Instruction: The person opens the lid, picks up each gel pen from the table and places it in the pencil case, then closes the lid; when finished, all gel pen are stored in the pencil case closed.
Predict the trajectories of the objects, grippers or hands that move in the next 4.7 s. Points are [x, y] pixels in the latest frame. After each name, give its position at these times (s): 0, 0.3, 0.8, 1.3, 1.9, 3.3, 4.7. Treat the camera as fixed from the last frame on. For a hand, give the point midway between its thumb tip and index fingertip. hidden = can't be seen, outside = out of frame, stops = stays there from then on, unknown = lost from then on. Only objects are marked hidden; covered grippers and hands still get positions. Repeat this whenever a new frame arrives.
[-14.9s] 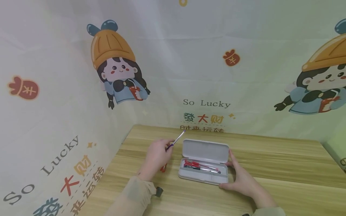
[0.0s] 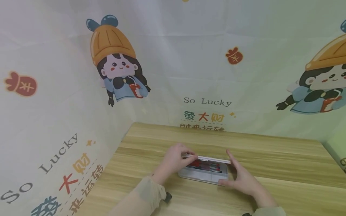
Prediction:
left hand: [191, 153] [190, 158] [189, 165] [190, 168] [190, 169] [190, 166] [185, 158]

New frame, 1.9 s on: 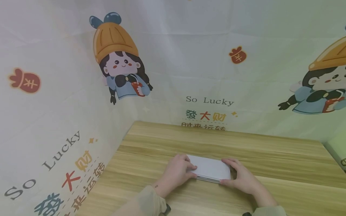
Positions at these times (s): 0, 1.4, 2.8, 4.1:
left hand: [191, 168] [192, 164] [187, 157] [187, 157]

